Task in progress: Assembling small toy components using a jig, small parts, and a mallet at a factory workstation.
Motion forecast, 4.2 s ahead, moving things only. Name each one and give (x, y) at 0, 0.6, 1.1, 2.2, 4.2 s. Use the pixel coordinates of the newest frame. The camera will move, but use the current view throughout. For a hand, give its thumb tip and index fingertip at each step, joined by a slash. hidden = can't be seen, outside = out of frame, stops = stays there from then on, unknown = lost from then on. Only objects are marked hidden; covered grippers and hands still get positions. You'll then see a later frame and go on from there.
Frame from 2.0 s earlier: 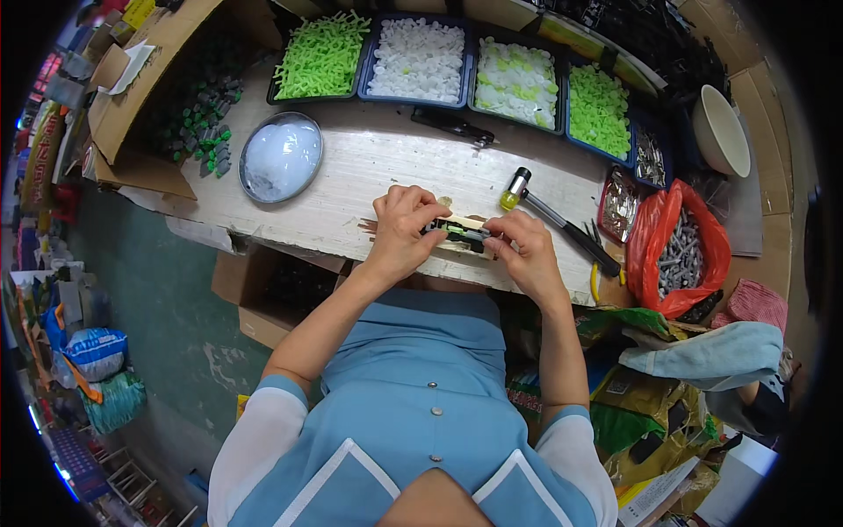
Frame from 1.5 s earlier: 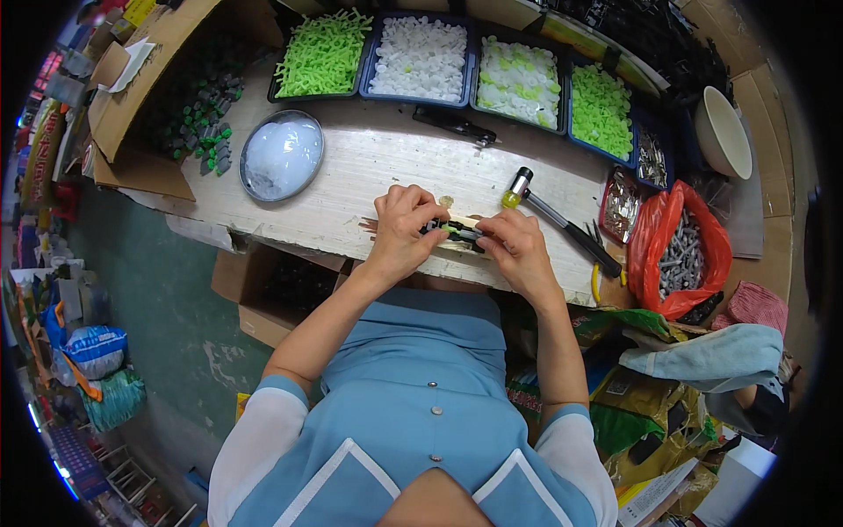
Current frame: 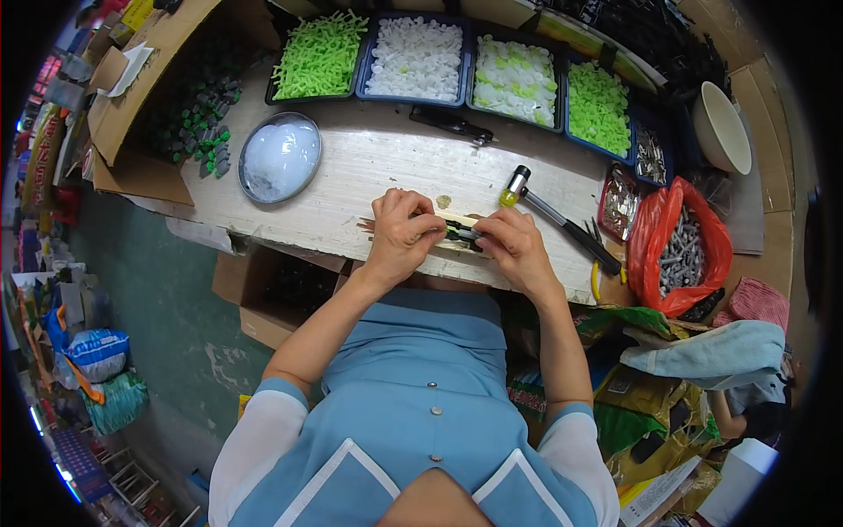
mallet with yellow head and black grip: (561, 220) (561, 220) (561, 220) (561, 220) (523, 263)
black plastic toy cover: hidden hidden hidden outside (450, 227)
left hand: (440, 235)/(441, 230) (440, 232)/(440, 230) (435, 238)/(435, 235) (439, 240)/(438, 234) (407, 231)/(443, 228)
right hand: (483, 243)/(479, 229) (493, 248)/(477, 240) (596, 80)/(585, 66) outside (511, 254)/(512, 235)

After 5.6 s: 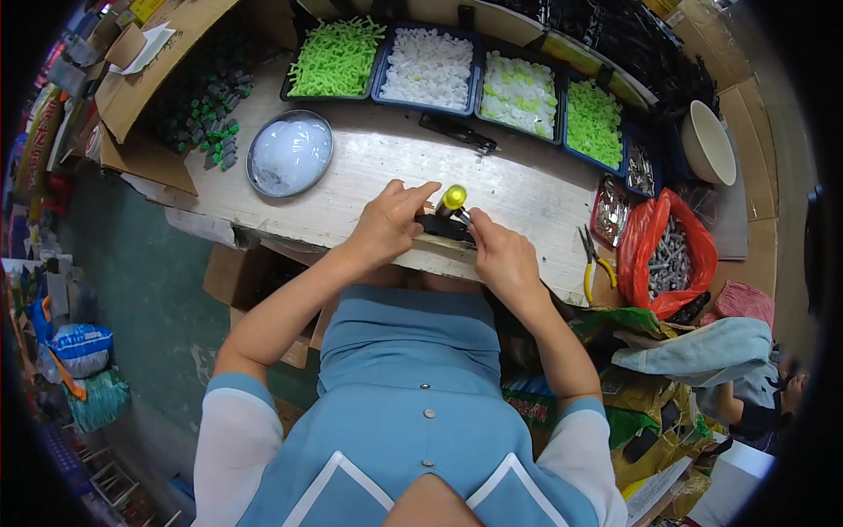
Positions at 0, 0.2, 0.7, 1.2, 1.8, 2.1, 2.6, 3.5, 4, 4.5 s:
mallet with yellow head and black grip: (494, 241) (502, 236) (469, 221) (566, 243) stops
black plastic toy shell: (444, 231) (444, 231) (444, 231) (458, 236) (458, 150) (461, 147) (453, 143) stops
black plastic toy cover: (444, 227) (449, 229) (438, 222) (458, 232) (458, 148) (461, 144) (454, 139) stops
black plastic toy shell: hidden hidden hidden hidden hidden (614, 20) (426, 229) (423, 229) (442, 232) (446, 227)
grey block with green cap: hidden hidden hidden hidden hidden hidden (215, 155) (244, 200) (419, 223) (416, 221)
left hand: (412, 230)/(437, 189) (414, 236)/(435, 204) (442, 269)/(456, 244) (428, 230)/(449, 216) (439, 159)/(449, 147) (442, 156)/(448, 140) (241, 158)/(230, 155) (259, 206)/(252, 190) (413, 231)/(420, 216) (413, 218)/(408, 215)
right hand: (477, 230)/(476, 217) (479, 218)/(477, 207) (454, 220)/(452, 199) (555, 223)/(561, 208) (597, 48)/(587, 29) (616, 28)/(615, 12) (457, 239)/(452, 216) (442, 233)/(446, 206) (455, 238)/(458, 226) (460, 232)/(461, 224)

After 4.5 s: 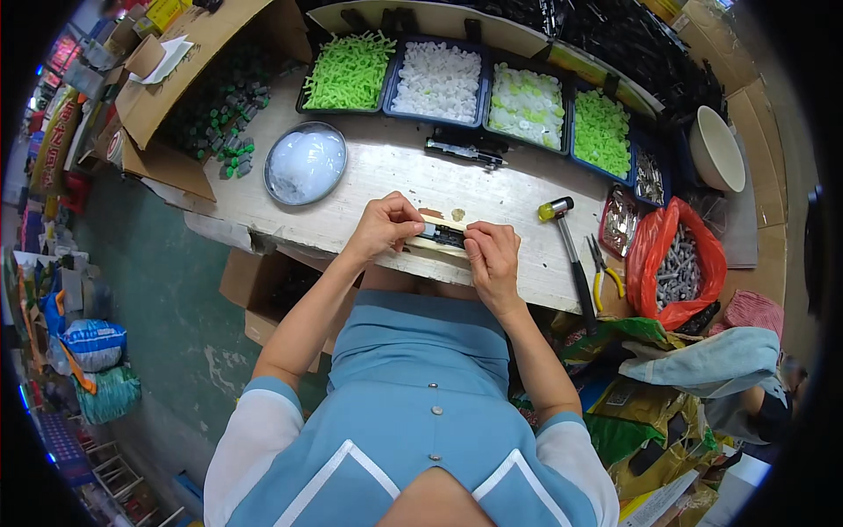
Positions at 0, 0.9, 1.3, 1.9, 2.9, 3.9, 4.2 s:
small white plastic piece: hidden (432, 88) (453, 120) (457, 244) (447, 226) (547, 213) (552, 219)
small metal pin: hidden hidden (609, 213) (467, 235) (450, 229) hidden hidden
left hand: (424, 228)/(419, 224) (438, 97)/(434, 85) (450, 123)/(455, 119) (457, 247)/(465, 231) (443, 235)/(450, 222) (470, 197)/(466, 184) (491, 116)/(494, 114)
right hand: (469, 242)/(470, 234) (622, 225)/(618, 219) (606, 219)/(605, 213) (481, 241)/(477, 233) (455, 231)/(458, 228) (543, 222)/(545, 217) (549, 226)/(550, 222)

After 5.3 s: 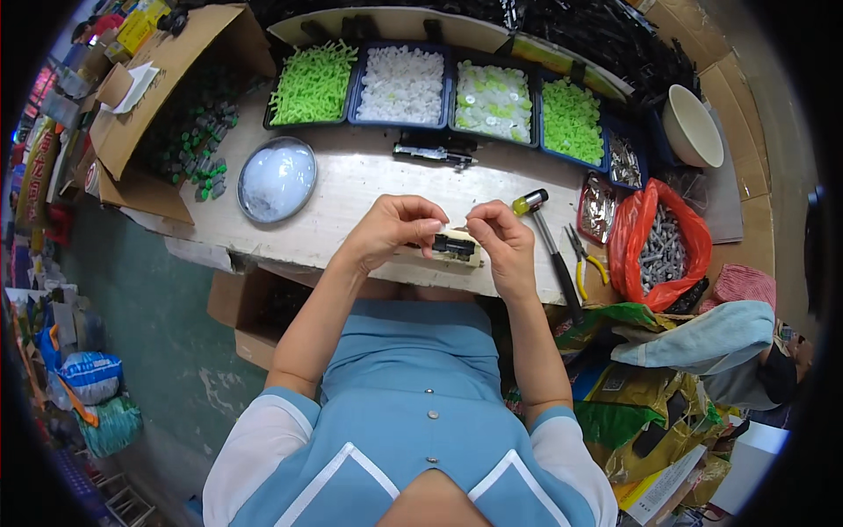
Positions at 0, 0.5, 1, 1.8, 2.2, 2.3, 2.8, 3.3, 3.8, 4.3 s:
small white plastic piece: (468, 223) (427, 248) (422, 238) (425, 240) hidden hidden hidden hidden hidden hidden
small metal pin: (461, 227) (427, 251) (422, 237) hidden hidden hidden hidden hidden hidden hidden
small white plastic gear: (441, 225) (423, 251) (420, 237) hidden hidden hidden hidden hidden hidden hidden
small green plastic lever: hidden hidden hidden hidden hidden hidden hidden hidden (512, 182) (449, 233)
left hand: (438, 224)/(444, 220) (420, 253)/(428, 247) (413, 236)/(420, 232) (420, 252)/(425, 233) (420, 248)/(422, 234) (430, 243)/(429, 230) (550, 139)/(552, 136) (543, 130)/(549, 130) (506, 176)/(517, 169) (447, 227)/(454, 220)
right hand: (469, 223)/(469, 220) (431, 239)/(431, 242) (434, 242)/(433, 235) (438, 251)/(434, 243) (473, 237)/(471, 228) (527, 223)/(527, 217) (589, 219)/(593, 218) (593, 217)/(595, 211) (559, 212)/(557, 206) (456, 242)/(453, 234)

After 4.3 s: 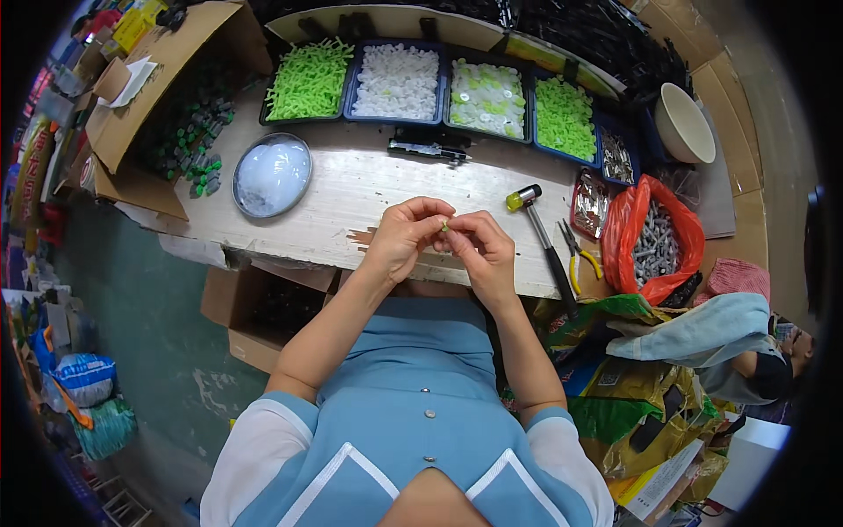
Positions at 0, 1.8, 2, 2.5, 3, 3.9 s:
small green plastic lever: (444, 225) (413, 236) (417, 233) (426, 232) hidden hidden
left hand: (442, 219)/(449, 213) (404, 235)/(421, 230) (411, 234)/(425, 227) (416, 239)/(418, 229) (417, 243)/(419, 238) (430, 247)/(432, 236)
right hand: (452, 234)/(448, 226) (437, 241)/(427, 229) (431, 243)/(428, 232) (443, 239)/(444, 237) (440, 241)/(434, 234) (639, 276)/(645, 262)

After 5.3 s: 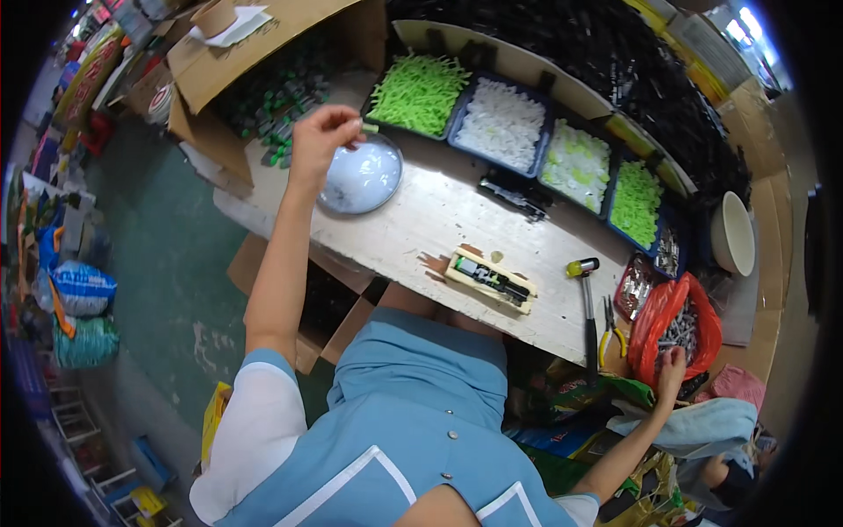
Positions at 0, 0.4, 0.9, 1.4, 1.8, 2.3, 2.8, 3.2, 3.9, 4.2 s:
green plastic plunger rod: (367, 128) (335, 197) (338, 199) (436, 245) (473, 270) (478, 274) (483, 281) (503, 284) stops
grey plastic cylinder: (672, 353) (698, 340) (664, 314) (497, 276) (494, 276) (496, 279) (495, 284) (526, 289) (516, 292) (511, 290)
left hand: (355, 122)/(354, 113) (330, 201)/(330, 195) (333, 193)/(335, 189) (424, 239)/(430, 232) (465, 259)/(471, 254) (475, 262)/(479, 259) (488, 269)/(491, 271) (483, 280)/(488, 266) (484, 284)/(491, 268) (484, 285)/(488, 277)
right hand: (668, 349)/(669, 348) (694, 338)/(699, 332) (662, 318)/(669, 306) (501, 285)/(505, 271) (501, 284)/(506, 274) (511, 291)/(513, 281) (511, 300)/(510, 288) (528, 295)/(531, 283) (516, 294)/(520, 282) (515, 296)/(518, 283)

